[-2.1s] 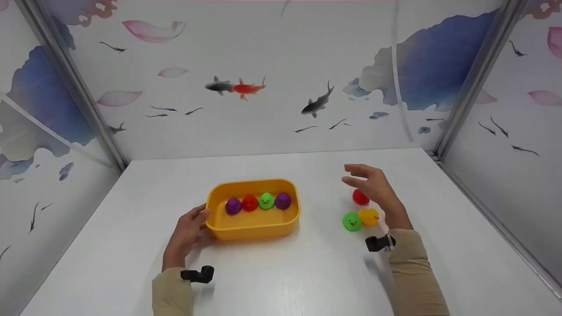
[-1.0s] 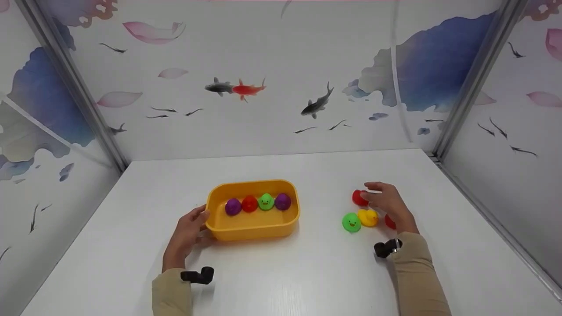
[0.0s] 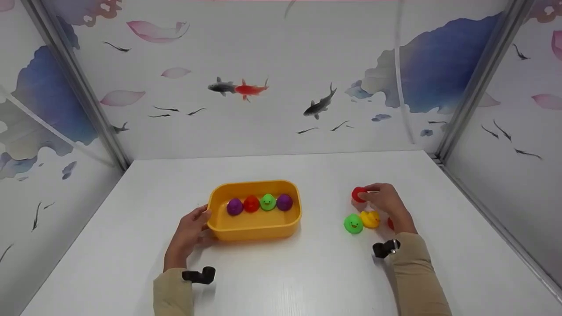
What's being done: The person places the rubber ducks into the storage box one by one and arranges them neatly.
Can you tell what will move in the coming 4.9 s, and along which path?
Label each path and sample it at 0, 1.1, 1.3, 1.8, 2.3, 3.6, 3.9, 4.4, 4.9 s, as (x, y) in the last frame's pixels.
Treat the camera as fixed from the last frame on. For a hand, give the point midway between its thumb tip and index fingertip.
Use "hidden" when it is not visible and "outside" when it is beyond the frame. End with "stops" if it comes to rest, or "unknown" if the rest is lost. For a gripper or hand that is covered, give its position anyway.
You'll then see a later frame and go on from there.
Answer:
red rubber duck: (359, 194) (326, 184) (319, 186) (300, 189) (274, 189) (235, 214) (231, 219) stops
right hand: (365, 192) (330, 182) (323, 183) (303, 188) (276, 188) (237, 211) (233, 217) (231, 221) (235, 217)

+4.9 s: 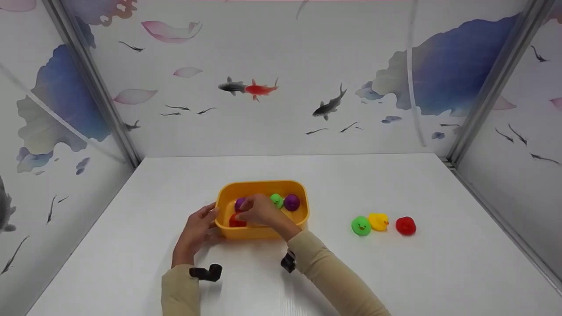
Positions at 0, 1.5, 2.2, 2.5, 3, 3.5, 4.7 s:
green rubber duck: (361, 226) (361, 226) (361, 226) (361, 226) (362, 226) (359, 223) (329, 207)
right hand: (243, 216) (340, 195) (364, 208) (364, 216) (363, 225) (362, 220) (332, 205)

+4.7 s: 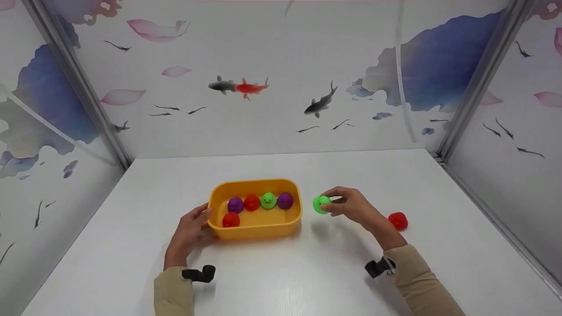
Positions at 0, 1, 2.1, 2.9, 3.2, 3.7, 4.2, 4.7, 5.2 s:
green rubber duck: (321, 205) (278, 199) (252, 207) (248, 216) stops
right hand: (324, 203) (281, 197) (254, 205) (252, 214) (253, 215) (257, 213) (274, 208) (299, 198) (334, 187)

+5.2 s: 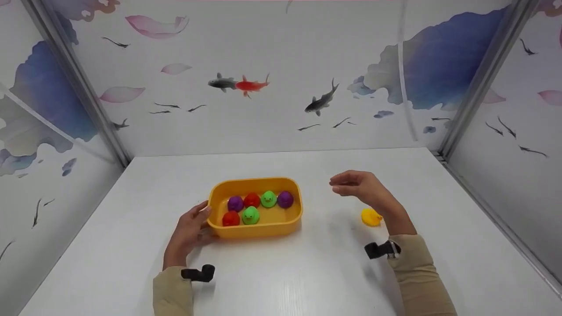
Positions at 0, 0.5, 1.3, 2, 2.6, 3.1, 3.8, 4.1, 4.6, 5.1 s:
yellow rubber duck: (371, 218) (371, 218) (371, 218) (371, 218) (370, 210) (359, 198) (328, 196) (317, 194) (303, 190) (284, 194)
right hand: (335, 186) (358, 187) (377, 201) (375, 211) (374, 206) (363, 196) (332, 195) (320, 192) (303, 189) (283, 194)

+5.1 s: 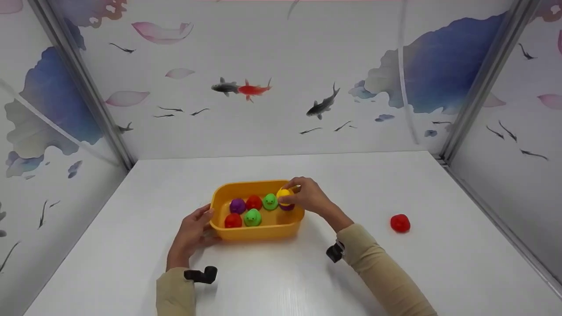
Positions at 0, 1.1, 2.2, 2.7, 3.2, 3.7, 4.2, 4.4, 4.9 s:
yellow rubber duck: (285, 197) (269, 210) (270, 216) stops
right hand: (285, 196) (270, 209) (272, 209) (299, 206) (339, 202) (378, 192) (402, 202) (404, 208) (402, 219)

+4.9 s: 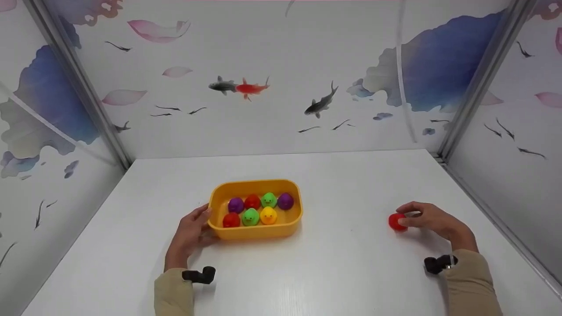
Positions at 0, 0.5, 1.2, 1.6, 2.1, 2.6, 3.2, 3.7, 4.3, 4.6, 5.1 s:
red rubber duck: (398, 222) (398, 222) (383, 205) (367, 201) (347, 198) (316, 193) (289, 194) (290, 199) (288, 207) (286, 210) (285, 215)
right hand: (401, 217) (399, 221) (386, 204) (371, 199) (350, 197) (319, 193) (292, 194) (292, 198) (289, 205) (288, 208) (287, 212)

